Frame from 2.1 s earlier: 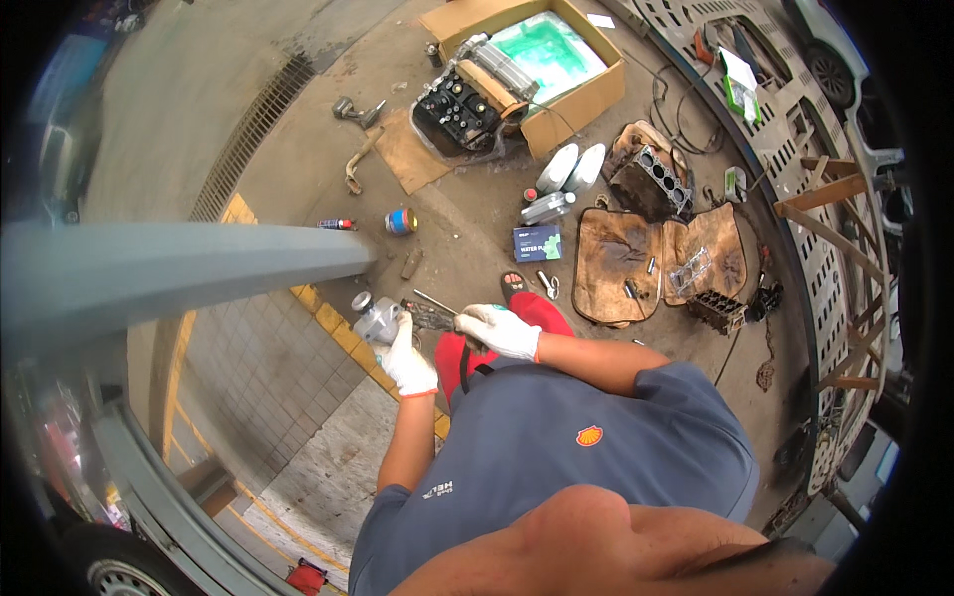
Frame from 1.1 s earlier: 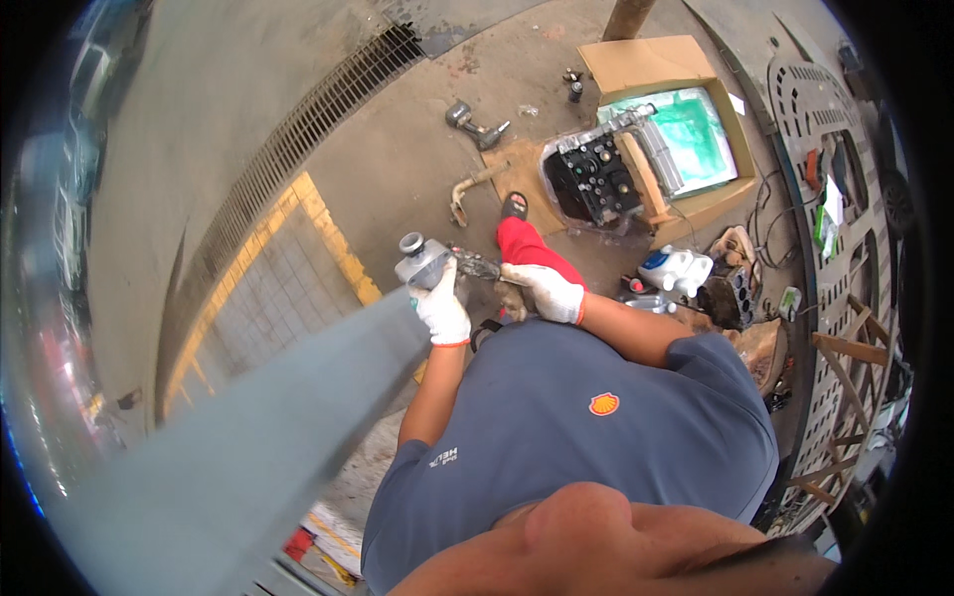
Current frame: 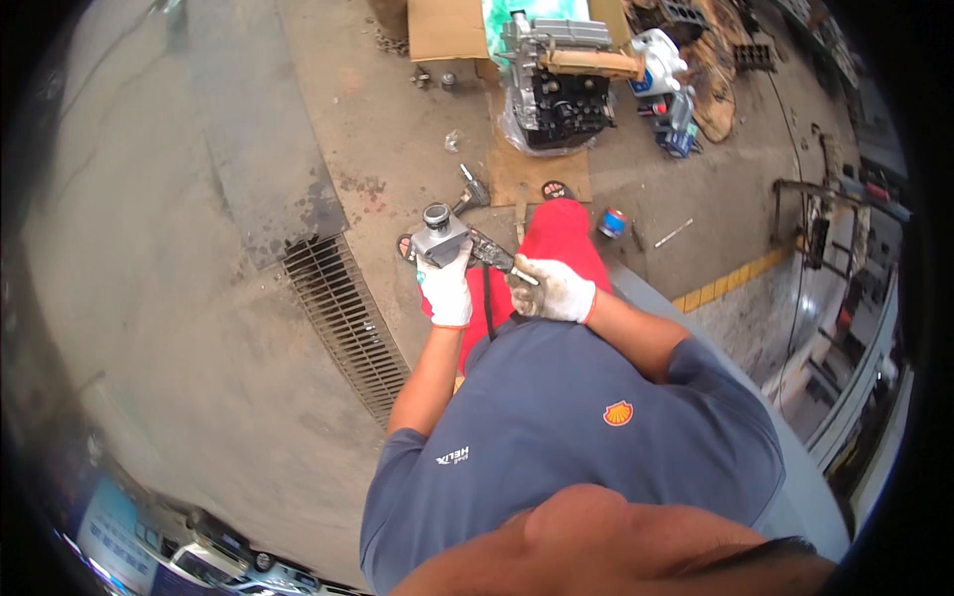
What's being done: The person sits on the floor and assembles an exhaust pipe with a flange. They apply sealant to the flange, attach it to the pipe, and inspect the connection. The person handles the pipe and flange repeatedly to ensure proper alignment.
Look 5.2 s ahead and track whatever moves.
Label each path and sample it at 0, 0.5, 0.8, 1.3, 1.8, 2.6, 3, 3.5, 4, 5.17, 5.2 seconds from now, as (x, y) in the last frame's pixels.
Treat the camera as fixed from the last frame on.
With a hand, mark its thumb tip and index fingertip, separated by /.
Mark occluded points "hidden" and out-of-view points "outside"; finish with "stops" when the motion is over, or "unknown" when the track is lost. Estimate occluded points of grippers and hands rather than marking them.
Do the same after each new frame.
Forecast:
silver aluminium flange housing: (438, 237) (430, 228) (445, 188) (438, 157) (463, 128) (435, 104) (427, 99) (422, 99) (444, 130) (444, 108) (444, 107)
dirty beige bent pipe with hose and clamps: (520, 223) (520, 223) (520, 223) (520, 223) (537, 208) (524, 156) (496, 151) (495, 148) (505, 152) (513, 149) (512, 149)
sealant tube with white nozzle: (496, 256) (468, 256) (529, 199) (540, 200) stops
left hand: (465, 240)/(435, 230) (449, 241)/(435, 223) (456, 201)/(446, 193) (441, 168)/(437, 151) (462, 141)/(464, 118) (439, 121)/(441, 115) (436, 111)/(444, 109) (430, 112)/(440, 107) (434, 141)/(439, 133) (434, 120)/(433, 93) (433, 120)/(433, 93)
right hand: (520, 254)/(517, 276) (488, 259)/(475, 274) (533, 211)/(528, 215) (521, 265)/(520, 274) (577, 238)/(572, 232) (598, 157)/(590, 159) (573, 147)/(560, 152) (566, 144)/(560, 146) (570, 139)/(565, 137) (584, 141)/(576, 141) (583, 141)/(575, 141)

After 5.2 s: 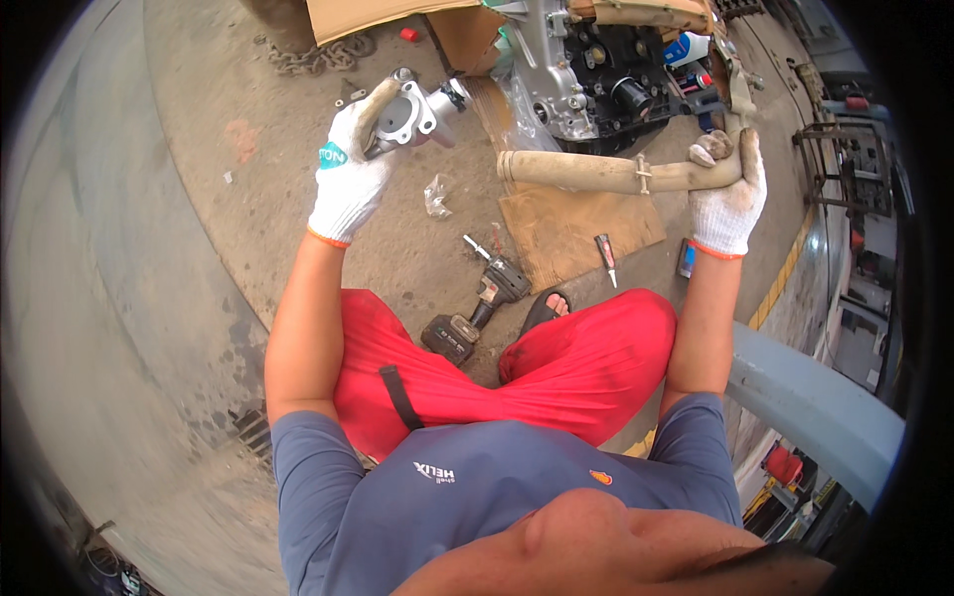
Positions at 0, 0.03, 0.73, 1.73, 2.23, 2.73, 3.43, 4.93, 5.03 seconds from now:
silver aluminium flange housing: (417, 115) (418, 113) (381, 93) (452, 124) (421, 133) (477, 202) (505, 186) (444, 197) (434, 195)
dirty beige bent pipe with hose and clamps: (641, 176) (638, 176) (618, 171) (521, 153) (580, 127) (579, 124) (585, 122) (547, 143) (543, 144)
left hand: (401, 152)/(384, 85) (400, 151)/(383, 85) (390, 140)/(391, 97) (460, 185)/(444, 114) (440, 197)/(444, 132) (453, 236)/(485, 146) (507, 250)/(468, 108) (437, 170)/(466, 156) (428, 167)/(459, 152)
right hand: (753, 135)/(734, 136) (752, 134)/(731, 136) (743, 133)/(728, 132) (502, 176)/(508, 149) (561, 149)/(575, 103) (565, 161)/(569, 103) (572, 144)/(577, 97) (536, 187)/(533, 128) (528, 186)/(535, 123)

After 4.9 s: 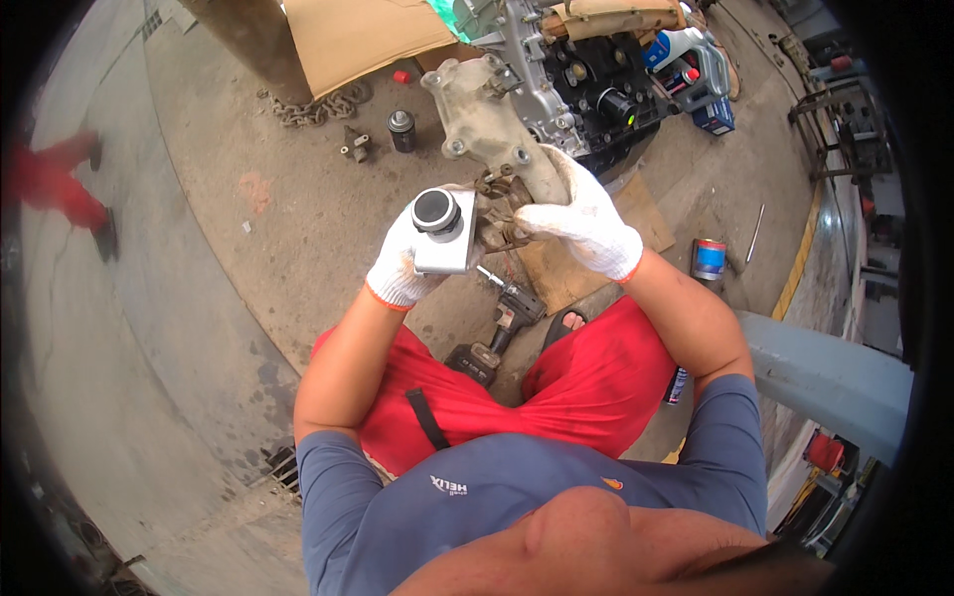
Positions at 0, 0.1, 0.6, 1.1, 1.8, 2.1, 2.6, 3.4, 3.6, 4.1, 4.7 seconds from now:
silver aluminium flange housing: (443, 231) (433, 230) (420, 213) (406, 187) (359, 189) (359, 188) (365, 187) (383, 183) (377, 177) (392, 176) (384, 179)
dirty beige bent pipe with hose and clamps: (532, 167) (529, 168) (575, 160) (586, 158) (578, 154) (584, 156) (582, 162) (574, 165) (575, 163) (568, 160) (561, 161)
left hand: (434, 207)/(459, 190) (424, 205)/(451, 187) (404, 188)/(406, 164) (363, 163)/(381, 133) (340, 187)/(362, 167) (343, 185)/(363, 166) (352, 178)/(369, 156) (365, 177)/(385, 155) (362, 166)/(384, 143) (360, 168)/(375, 145) (361, 171)/(372, 147)
right hand: (521, 211)/(515, 155) (514, 210)/(517, 150) (693, 130)/(675, 112) (730, 133)/(707, 138) (723, 130)/(700, 132) (731, 138)/(711, 144) (729, 138)/(711, 149) (717, 135)/(701, 145) (713, 130)/(697, 141) (700, 119)/(680, 128) (704, 127)/(677, 127)

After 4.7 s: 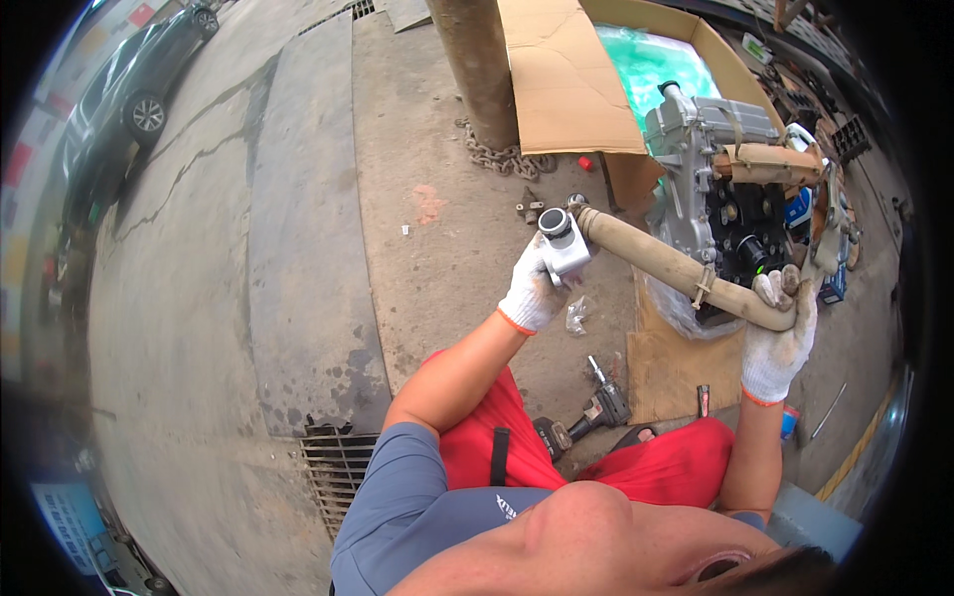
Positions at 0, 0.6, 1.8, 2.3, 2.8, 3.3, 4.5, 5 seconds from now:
silver aluminium flange housing: (562, 246) (547, 246) (563, 240) (567, 239) (564, 237) (564, 236) (538, 232) (573, 240)
dirty beige bent pipe with hose and clamps: (704, 285) (704, 286) (683, 274) (683, 277) (681, 281) (683, 277) (652, 274) (684, 269)
left hand: (547, 231)/(563, 216) (540, 226)/(559, 209) (559, 236)/(550, 195) (557, 228)/(551, 197) (550, 233)/(550, 209) (557, 239)/(553, 195) (532, 233)/(516, 191) (563, 240)/(540, 183)
right hand: (811, 284)/(792, 281) (810, 290)/(793, 289) (778, 278)/(769, 257) (785, 291)/(777, 258) (768, 319)/(771, 270) (780, 292)/(769, 267) (740, 305)/(737, 281) (777, 270)/(765, 262)

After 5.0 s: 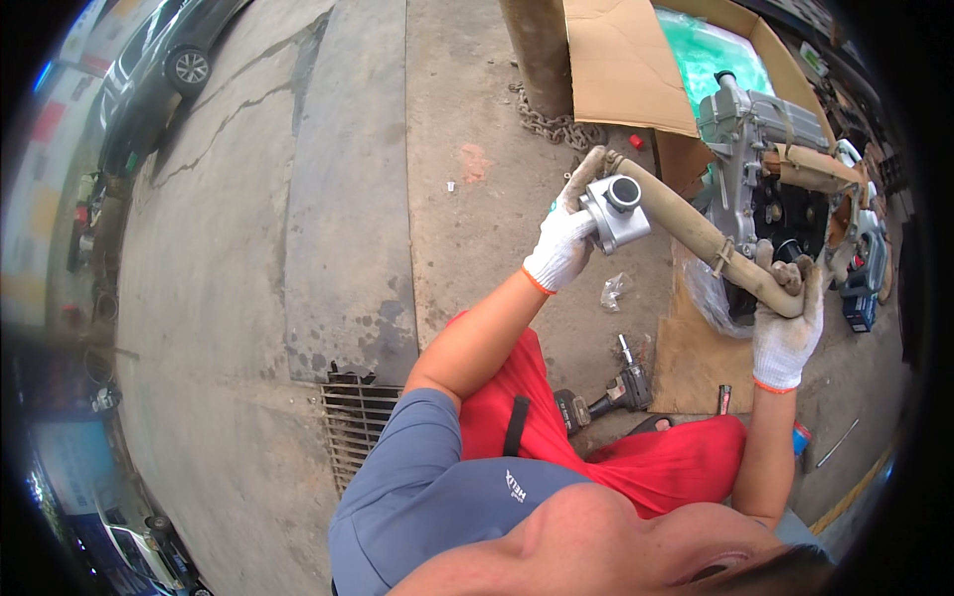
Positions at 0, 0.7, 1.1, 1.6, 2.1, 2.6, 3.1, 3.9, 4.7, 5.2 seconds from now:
silver aluminium flange housing: (617, 210) (615, 217) (577, 183) (593, 220) (622, 268) (647, 303) (640, 291) (644, 332) (637, 367) (630, 384)
dirty beige bent pipe with hose and clamps: (724, 256) (730, 257) (782, 279) (766, 296) (795, 320) (799, 326) (782, 323) (787, 336) (770, 339) (739, 338)
left hand: (607, 208)/(589, 149) (611, 215)/(608, 159) (555, 193)/(569, 151) (567, 216)/(590, 190) (600, 257)/(627, 230) (624, 282)/(648, 263) (626, 277)/(642, 261) (625, 306)/(638, 295) (628, 351)/(635, 364) (623, 373)/(634, 379)
right hand: (814, 274)/(804, 264) (828, 277)/(810, 252) (871, 312)/(859, 276) (867, 316)/(853, 274) (882, 320)/(865, 315) (857, 298)/(849, 309) (846, 288)/(836, 310) (846, 300)/(839, 314) (833, 296)/(831, 291) (806, 289)/(805, 275)

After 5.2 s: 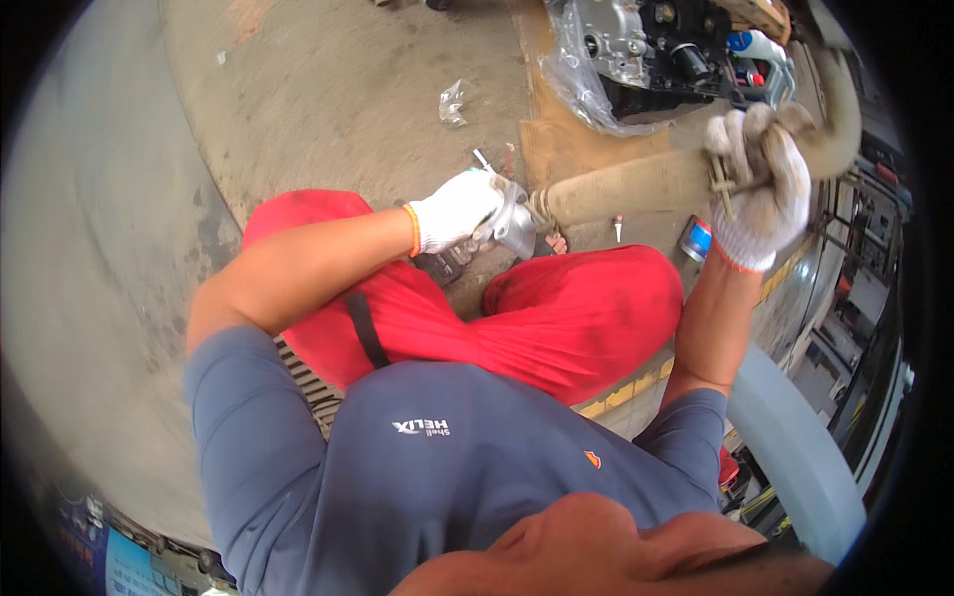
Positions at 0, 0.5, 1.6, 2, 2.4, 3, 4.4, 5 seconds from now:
silver aluminium flange housing: (511, 221) (546, 188) (551, 117) (550, 138) (541, 155) (563, 227) (564, 223) (544, 171)
dirty beige bent pipe with hose and clamps: (678, 177) (735, 166) (728, 129) (722, 127) (735, 146) (705, 170) (699, 169) hidden
left hand: (499, 209)/(514, 213) (536, 160)/(565, 153) (542, 146)/(550, 74) (570, 172)/(553, 96) (544, 139)/(543, 104) (572, 260)/(583, 180) (574, 180)/(569, 218) (548, 120)/(547, 174)
right hand: (781, 140)/(781, 122) (833, 170)/(823, 128) (794, 89)/(786, 94) (796, 81)/(796, 82) (828, 94)/(821, 94) (773, 115)/(760, 107) (790, 123)/(782, 136) unknown

